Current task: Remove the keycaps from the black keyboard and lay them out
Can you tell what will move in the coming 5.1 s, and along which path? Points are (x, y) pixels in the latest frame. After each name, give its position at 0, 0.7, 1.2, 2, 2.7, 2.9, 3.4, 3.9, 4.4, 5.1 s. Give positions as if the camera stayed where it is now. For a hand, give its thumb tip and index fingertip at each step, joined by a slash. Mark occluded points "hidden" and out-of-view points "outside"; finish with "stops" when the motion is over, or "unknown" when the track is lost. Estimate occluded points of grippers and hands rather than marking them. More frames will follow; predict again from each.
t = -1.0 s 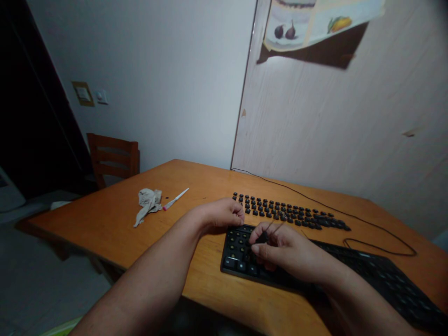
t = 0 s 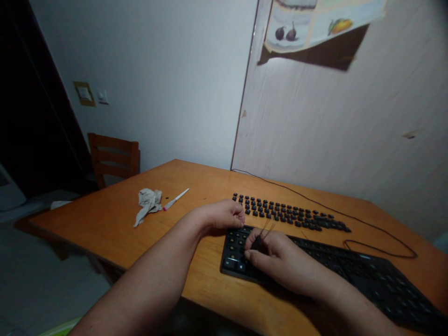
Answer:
wire keycap puller with black handle: (257, 243) (258, 239) (258, 236) (257, 236) (259, 233) (256, 239) (260, 231) (259, 236) stops
left hand: (238, 228)/(241, 228) (243, 234)/(243, 230) stops
right hand: (251, 256)/(248, 254) (250, 249)/(250, 250) (250, 247)/(250, 247) (250, 248)/(250, 248) (250, 245)/(251, 246) (250, 251)/(249, 250) (251, 241)/(252, 242) (251, 248)/(251, 248) stops

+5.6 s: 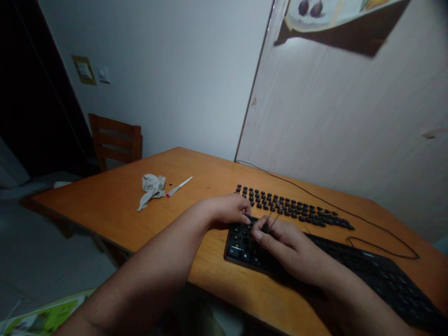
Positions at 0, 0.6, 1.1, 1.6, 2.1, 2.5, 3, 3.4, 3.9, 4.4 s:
wire keycap puller with black handle: (265, 228) (267, 226) (273, 218) (291, 206) (284, 211) (269, 226) (264, 231) (260, 234) (257, 233) (261, 227)
right hand: (259, 234)/(258, 243) (259, 230)/(259, 234) (264, 222)/(262, 223) (282, 206)/(279, 209) (276, 215)/(273, 215) (262, 229)/(258, 230) (257, 239)/(252, 242) (256, 242)/(249, 245) (253, 241)/(250, 247) (249, 230)/(254, 237)

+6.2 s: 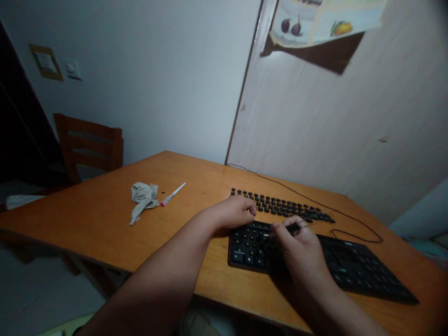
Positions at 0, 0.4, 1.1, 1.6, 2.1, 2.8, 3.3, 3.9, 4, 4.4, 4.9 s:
wire keycap puller with black handle: (291, 229) (290, 202) (286, 198) (272, 212) (274, 209) (254, 210) (252, 212) (253, 211) (257, 208) (280, 204) (305, 222)
black keycap: (267, 235) (267, 209) (260, 203) (258, 205) (260, 204) (244, 209) stops
left hand: (251, 221)/(255, 221) (265, 218)/(267, 208) (263, 209)/(262, 205) (260, 211)/(260, 202) (247, 191)/(245, 187) (235, 186)/(234, 183) (235, 187)/(235, 184) (235, 187)/(235, 183) (235, 187)/(236, 184) (238, 189)/(238, 186) (244, 196)/(245, 195)
right hand: (275, 222)/(283, 228) (276, 196)/(283, 203) (277, 196)/(270, 190) (262, 211)/(259, 204) (264, 209)/(262, 204) (248, 213)/(247, 211) (246, 214)/(244, 211) (247, 213)/(247, 211) (249, 210)/(248, 208) (275, 204)/(273, 208) (294, 221)/(292, 219)

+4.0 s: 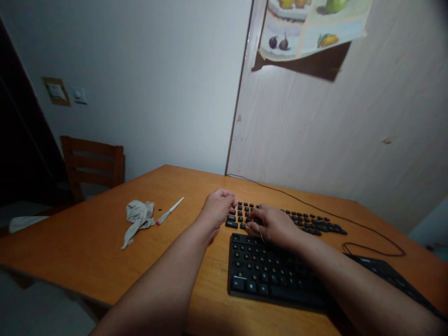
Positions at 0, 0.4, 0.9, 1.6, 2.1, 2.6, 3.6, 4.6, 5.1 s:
wire keycap puller with black handle: (260, 222) (283, 218) (312, 239) (292, 257) (283, 260) (278, 261) (277, 261) (305, 245) (296, 229)
black keycap: hidden (261, 278) (261, 278) (261, 278) (261, 278) (261, 278) hidden (277, 251) (270, 232)
left hand: (234, 201)/(235, 197) (238, 203)/(238, 200) (244, 210)/(245, 209) (258, 231)/(257, 233) (257, 235)/(259, 239) (257, 235)/(258, 239) (256, 239)/(258, 242) (264, 236)/(265, 236) (272, 239)/(272, 231)
right hand: (251, 225)/(250, 222) (277, 219)/(276, 223) (299, 239)/(298, 236) (278, 255)/(284, 261) (270, 261)/(276, 267) (264, 262)/(270, 271) (263, 263)/(269, 270) (285, 240)/(292, 252) (278, 224)/(283, 233)

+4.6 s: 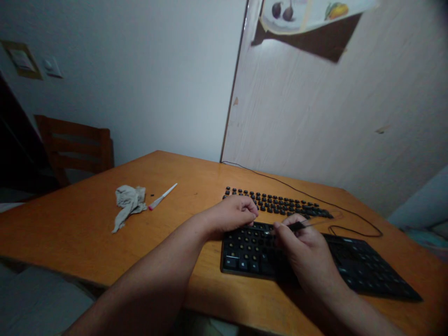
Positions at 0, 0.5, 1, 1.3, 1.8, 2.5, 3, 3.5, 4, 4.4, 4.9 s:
wire keycap puller with black handle: (295, 227) (288, 212) (286, 215) (273, 223) (270, 214) (256, 212) (260, 208) (295, 214) (299, 222) (286, 234) (282, 241)
black keycap: (268, 232) (262, 216) (257, 215) (256, 214) (258, 211) (244, 213) (244, 211) hidden hidden hidden hidden
left hand: (256, 219)/(257, 219) (264, 222)/(264, 215) (255, 217)/(256, 210) (253, 217)/(255, 209) (236, 193)/(236, 186) (231, 190)/(232, 184) (231, 190)/(233, 185) (246, 210)/(249, 206) (252, 221)/(255, 223) (254, 226)/(256, 227) (252, 226)/(256, 228)
right hand: (276, 223)/(283, 234) (270, 208)/(274, 216) (273, 212)/(265, 204) (262, 221)/(258, 213) (261, 212)/(259, 209) (248, 215)/(246, 213) (251, 210)/(251, 207) (278, 213)/(280, 213) (283, 222)/(282, 231) (274, 240)/(272, 239) (272, 247)/(272, 250)

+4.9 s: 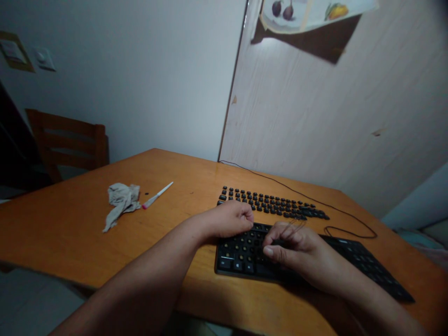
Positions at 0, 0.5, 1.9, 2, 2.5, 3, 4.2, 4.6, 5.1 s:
wire keycap puller with black handle: (277, 242) (268, 243) (297, 238) (299, 235) (293, 234) (282, 241) (270, 217) (262, 215) (260, 215)
black keycap: (255, 259) (255, 259) (268, 244) (269, 237) (265, 225) (263, 228) (257, 213) (250, 213) (249, 213)
left hand: (248, 226)/(252, 228) (248, 227)/(252, 230) (251, 239)/(255, 234) (257, 240)/(261, 232) (262, 236)/(265, 228) (263, 232)/(264, 224) (235, 184)/(233, 186) stops
right hand: (267, 248)/(268, 251) (258, 249)/(259, 255) (280, 232)/(286, 240) (284, 229)/(289, 238) (279, 233)/(274, 228) (271, 236)/(266, 227) (262, 216)/(262, 216) (255, 215)/(254, 215) (254, 215)/(253, 215)

